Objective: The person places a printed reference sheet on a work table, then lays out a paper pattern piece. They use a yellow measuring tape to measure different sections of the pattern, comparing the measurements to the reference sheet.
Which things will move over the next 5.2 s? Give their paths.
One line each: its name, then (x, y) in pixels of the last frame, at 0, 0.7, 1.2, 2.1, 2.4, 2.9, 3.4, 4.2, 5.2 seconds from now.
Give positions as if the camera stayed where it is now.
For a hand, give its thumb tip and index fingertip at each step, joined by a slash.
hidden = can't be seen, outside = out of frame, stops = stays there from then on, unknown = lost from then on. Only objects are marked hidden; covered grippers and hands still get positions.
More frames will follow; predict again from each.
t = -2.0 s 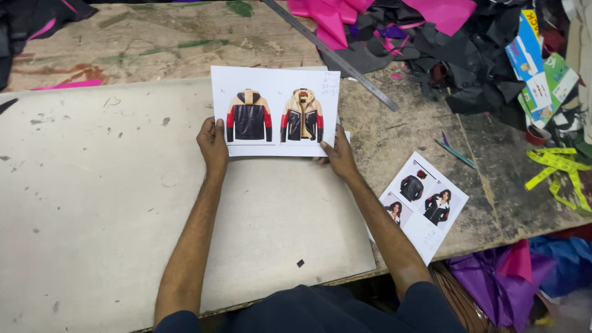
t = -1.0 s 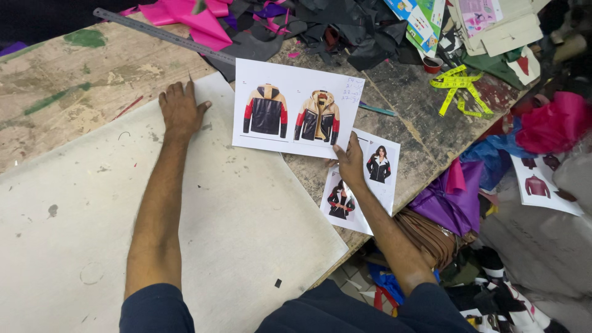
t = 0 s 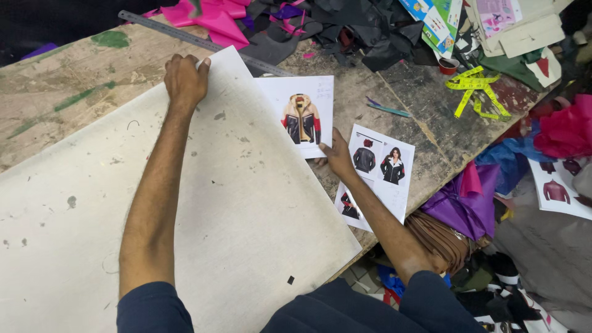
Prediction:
printed sheet of hooded jacket: (296, 116) (385, 118) stops
printed sheet of woman modelling a jacket: (375, 179) (375, 179) (375, 179) (502, 210) (501, 170) (499, 170) (483, 180) (477, 178) (484, 178)
large white paper sheet: (157, 217) (178, 236) stops
left hand: (212, 54)/(198, 54) (240, 99)/(219, 86) (323, 257)/(315, 234) (484, 309)/(484, 285) (496, 271)/(497, 261) (471, 212)/(452, 200) (463, 210)/(452, 203) (458, 208)/(452, 203) (460, 209)/(460, 207)
right hand: (316, 139)/(318, 121) (321, 156)/(328, 132) (384, 269)/(391, 239) (502, 243)/(501, 226) (509, 200)/(508, 185) (505, 190)/(503, 180) (495, 196)/(491, 184) (488, 193)/(484, 182) (492, 192)/(488, 181)

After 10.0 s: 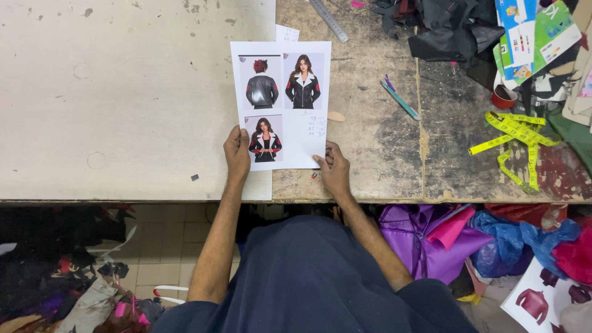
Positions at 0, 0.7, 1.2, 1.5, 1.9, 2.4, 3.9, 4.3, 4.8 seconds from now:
printed sheet of woman modelling a jacket: (281, 106) (282, 107) (278, 105) (266, 87) (236, 42) (224, 35) (286, 65) (281, 68) outside
left hand: (245, 126)/(255, 130) (244, 125)/(254, 127) (229, 116)/(240, 118) (195, 79)/(207, 81) (135, 15)/(149, 21) outside/(135, 0) (127, 157)/(143, 151) (131, 149)/(148, 146) (137, 140)/(151, 137)
right hand: (315, 155)/(321, 140) (313, 153)/(319, 139) (302, 145)/(308, 132) (277, 118)/(283, 105) (223, 63)/(229, 50) (201, 41)/(208, 29) (254, 74)/(262, 59) (255, 71)/(263, 57) (260, 72)/(273, 56)

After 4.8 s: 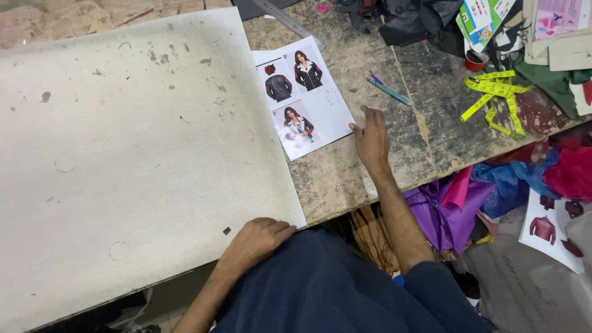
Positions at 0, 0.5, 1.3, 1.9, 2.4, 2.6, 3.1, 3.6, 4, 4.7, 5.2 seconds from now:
bunch of sleeve patterns with pink printed card: (558, 23) (558, 23) (558, 23) (558, 23) outside outside outside outside outside outside outside
left hand: (286, 238)/(296, 229) outside (591, 93)/(585, 104) (537, 49)/(535, 59) (516, 57)/(517, 65) (521, 53)/(522, 61) (524, 36)/(527, 44) (515, 3)/outside (487, 16)/outside (518, 32)/(502, 5) (462, 75)/(446, 55)
right hand: (351, 127)/(361, 110) (377, 166)/(375, 154) outside outside outside outside outside (540, 7)/outside outside outside outside

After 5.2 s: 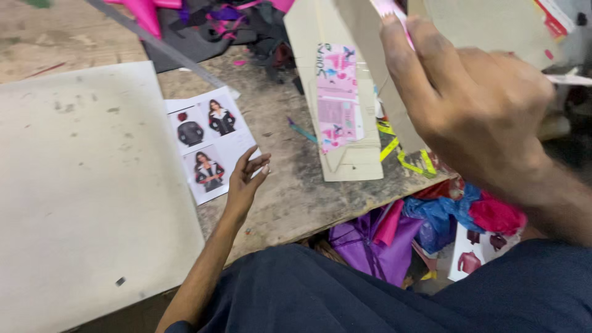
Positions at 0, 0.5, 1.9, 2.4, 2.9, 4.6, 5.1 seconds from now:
printed sheet of woman modelling a jacket: (212, 143) (212, 143) (212, 143) (210, 108) (215, 121) (238, 155) (238, 155)
cream bodice pattern with taped yoke: (388, 74) (80, 229) (110, 218) (99, 196) (73, 225) hidden (46, 217)
cream bodice pattern piece: hidden outside hidden (237, 67) stops
yellow measuring tape: (404, 153) (404, 153) (404, 153) (404, 153) (404, 153) (400, 134) (320, 107)
left hand: (264, 171)/(255, 148) (25, 238)/outside (42, 297)/outside (8, 251)/outside outside unknown
right hand: (437, 59)/(421, 31) (240, 151)/(232, 135) (257, 18)/(252, 18) (212, 115)/(219, 83) (239, 126)/(248, 122) (373, 139)/(383, 117) unknown

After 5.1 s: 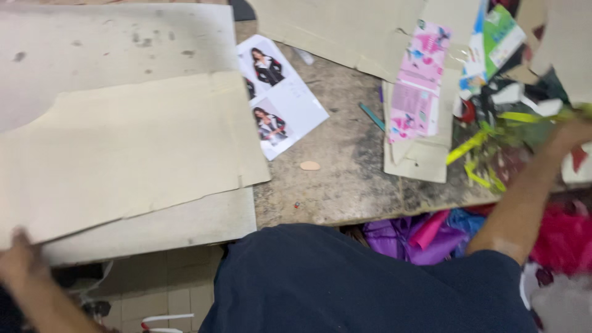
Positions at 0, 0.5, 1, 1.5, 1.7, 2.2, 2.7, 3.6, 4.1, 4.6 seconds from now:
printed sheet of woman modelling a jacket: (278, 99) (278, 99) (278, 99) (278, 99) (278, 99) (278, 99) (261, 100) (270, 106) (268, 121) (267, 120)
cream bodice pattern with taped yoke: (106, 157) (155, 114) outside outside (42, 111) (63, 96) (122, 89) (103, 107) stops
yellow measuring tape: (398, 127) (157, 68) outside (84, 219) (204, 216) stops
left hand: (28, 215)/outside (105, 177)/(70, 179) (133, 259)/(135, 230) outside (40, 199)/(25, 180) (90, 196)/(79, 181) (106, 189)/(94, 179) (202, 245)/(205, 203) (189, 248)/(201, 236) (196, 249)/(201, 241)

